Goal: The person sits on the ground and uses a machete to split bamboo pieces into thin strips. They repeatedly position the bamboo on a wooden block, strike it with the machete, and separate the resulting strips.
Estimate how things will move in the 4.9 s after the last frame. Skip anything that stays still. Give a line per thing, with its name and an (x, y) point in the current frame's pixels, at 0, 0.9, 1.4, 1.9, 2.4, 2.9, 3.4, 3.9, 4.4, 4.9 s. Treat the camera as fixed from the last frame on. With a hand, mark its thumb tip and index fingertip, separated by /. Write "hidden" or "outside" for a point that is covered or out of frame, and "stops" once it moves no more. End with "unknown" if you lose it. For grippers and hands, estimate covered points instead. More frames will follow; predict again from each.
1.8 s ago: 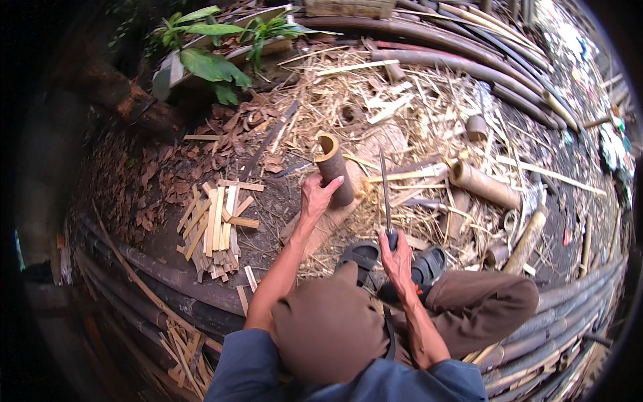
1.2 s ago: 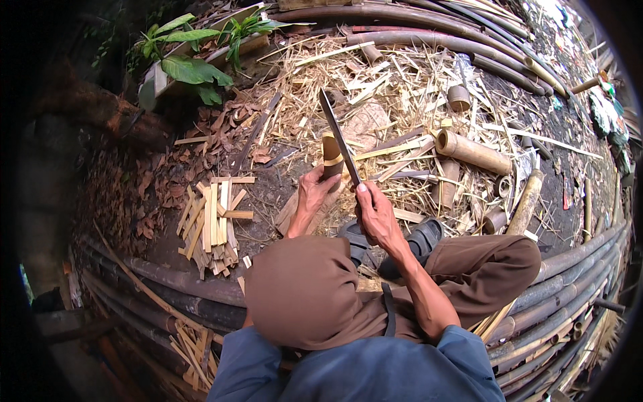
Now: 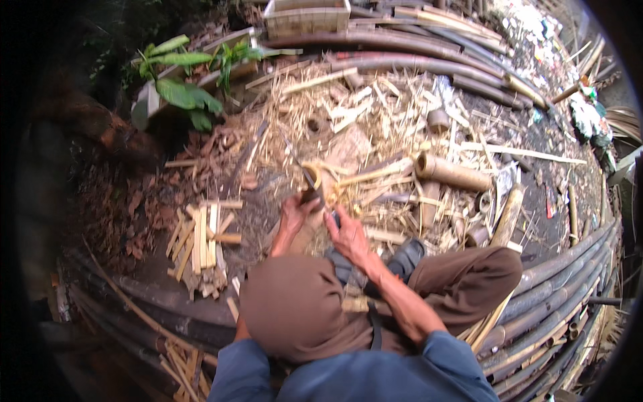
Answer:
machete: (318, 191) (387, 168) (363, 205) (304, 218) (419, 155) (395, 188) (351, 177) (319, 221) (308, 217) (350, 189)
bamboo piece: (312, 186) (320, 187) (279, 162) (311, 195) (300, 254) (323, 230) (326, 217) (328, 201) (310, 218) (292, 213)
left hand: (318, 199)/(315, 192) (324, 184)/(320, 178) (274, 156)/(282, 158) (314, 222)/(313, 222) (300, 262)/(304, 263) (310, 237)/(317, 228) (337, 235)/(334, 219) (329, 234)/(333, 228) (304, 219)/(314, 221) (297, 220)/(302, 210)
right hand: (330, 215)/(336, 207) (388, 193)/(395, 188) (363, 217)/(372, 210) (345, 230)/(348, 216) (405, 192)/(410, 188) (391, 197)/(394, 193) (354, 214)/(357, 214) (357, 232)/(361, 222) (351, 229)/(351, 219) (365, 218)/(369, 213)

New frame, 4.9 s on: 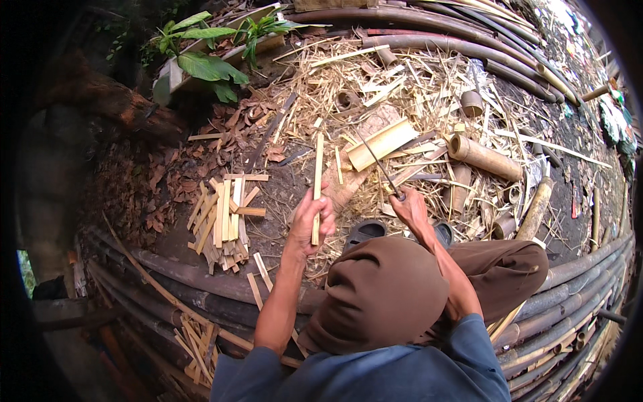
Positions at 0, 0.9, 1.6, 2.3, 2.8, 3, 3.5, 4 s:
machete: (379, 166) (410, 180) (408, 183) (361, 162) (413, 177) (330, 185) (386, 188) (385, 180)
bamboo piece: (318, 188) (344, 212) (327, 229) (322, 172) (341, 213) (340, 189) (313, 193) (302, 161)
left hand: (323, 196)/(328, 186) (343, 241)/(341, 233) (331, 247)/(330, 235) (336, 191)/(331, 178) (340, 233)/(341, 220) (345, 215)/(345, 212) (315, 216)/(317, 215) (315, 164)/(302, 153)
right hand: (392, 197)/(397, 193) (418, 187)/(424, 182) (414, 189)/(419, 183) (378, 196)/(382, 190) (413, 184)/(414, 174) (377, 202)/(382, 193) (392, 198)/(398, 199) (384, 205)/(389, 215)

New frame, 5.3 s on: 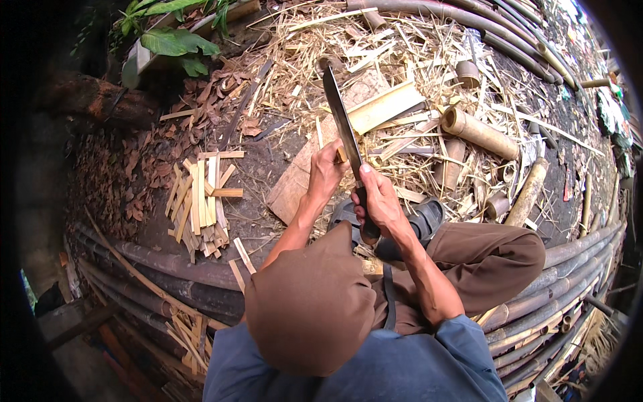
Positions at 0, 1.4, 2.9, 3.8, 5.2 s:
machete: (346, 136) (337, 129) (336, 180) (351, 159) (347, 143)
bamboo piece: (341, 156) (337, 150) (307, 159) (309, 149) (342, 155)
left hand: (347, 161)/(347, 144) (346, 150)/(346, 145) (284, 153)/(286, 153) (303, 140)/(293, 127) (351, 162)/(346, 149)
right hand: (363, 166)/(347, 174) (351, 169)/(348, 151) (341, 192)/(342, 201) (358, 188)/(359, 176) (360, 169)/(353, 187)

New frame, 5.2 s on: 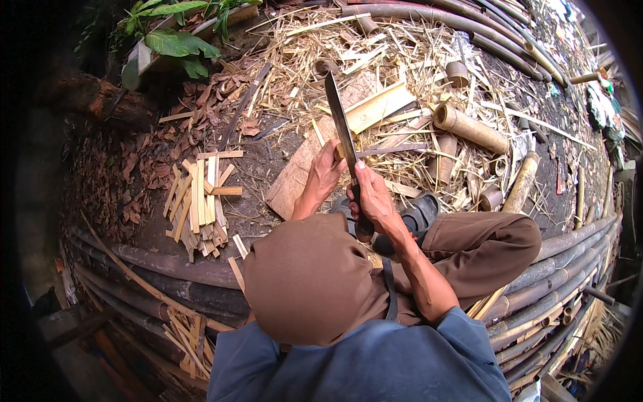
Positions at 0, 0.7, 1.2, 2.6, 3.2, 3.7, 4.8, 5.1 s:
machete: (346, 139) (339, 125) (333, 125) (325, 132) (334, 128) (329, 146) (339, 170) (354, 153)
bamboo piece: (340, 153) (340, 151) (334, 151) (332, 139) (338, 130) (338, 138) (283, 112) (303, 138)
pale bamboo slat: hidden hidden hidden hidden hidden hidden (305, 160) (320, 154)
left hand: (349, 159)/(343, 147) (349, 155)/(343, 147) (338, 152)/(336, 142) (343, 147)/(331, 125) (348, 134)/(339, 119) (351, 138)/(344, 123) (251, 96)/(251, 104) (273, 132)/(275, 138)
right hand: (358, 163)/(352, 181) (354, 167)/(347, 153) (346, 166)/(342, 147) (340, 170)/(347, 152) (354, 169)/(357, 161) (346, 183)/(347, 172) (357, 199)/(367, 190) (360, 195)/(370, 186)

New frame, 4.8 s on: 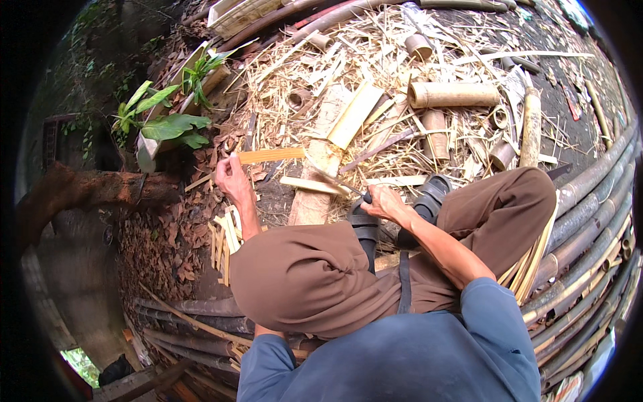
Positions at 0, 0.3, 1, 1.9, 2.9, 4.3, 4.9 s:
machete: (340, 184) (342, 166) (329, 174) (331, 179) (309, 196) (361, 176) (332, 184)
bamboo piece: (267, 156) (294, 169) (299, 172) (296, 171) (299, 175) (300, 169) (301, 180)
pale bamboo slat: (310, 186) (320, 176) (320, 176) (320, 176) (320, 176) hidden hidden
left hand: (236, 154)/(239, 160) (267, 175)/(271, 179) (275, 178)/(286, 180) (275, 172)/(281, 174) (304, 201)/(314, 207) (283, 161)/(280, 162) (276, 189)/(289, 190)
right hand: (365, 204)/(373, 193) (360, 201)/(369, 189) (340, 201)/(345, 205) (355, 200)/(363, 204) (349, 195)/(351, 180) (378, 210)/(390, 210) (346, 206)/(357, 210)

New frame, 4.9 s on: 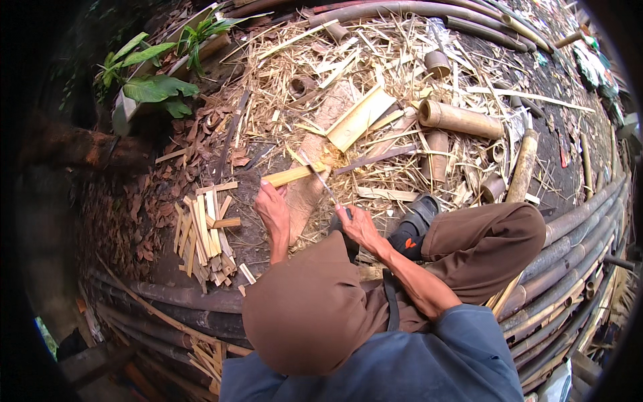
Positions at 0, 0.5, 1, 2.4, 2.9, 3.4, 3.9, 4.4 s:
machete: (325, 185) (339, 180) (338, 159) (329, 156) (319, 140) (321, 135) (311, 145) (306, 146)
bamboo piece: (293, 175) (297, 166) (314, 165) (330, 168) (329, 163) (331, 159) (318, 166) (321, 155)
left hand: (266, 181)/(277, 183) (280, 164)/(279, 154) (324, 166)/(318, 159) (340, 172)/(331, 160) (335, 172)/(329, 161) (336, 177)/(325, 162) (298, 212)/(281, 195) (317, 169)/(299, 150)
right hand: (337, 211)/(345, 216) (352, 203)/(357, 217) (350, 201)/(351, 170) (344, 183)/(334, 184) (341, 185)/(337, 170) (343, 188)/(339, 173) (336, 179)/(336, 159) (331, 178)/(336, 165)

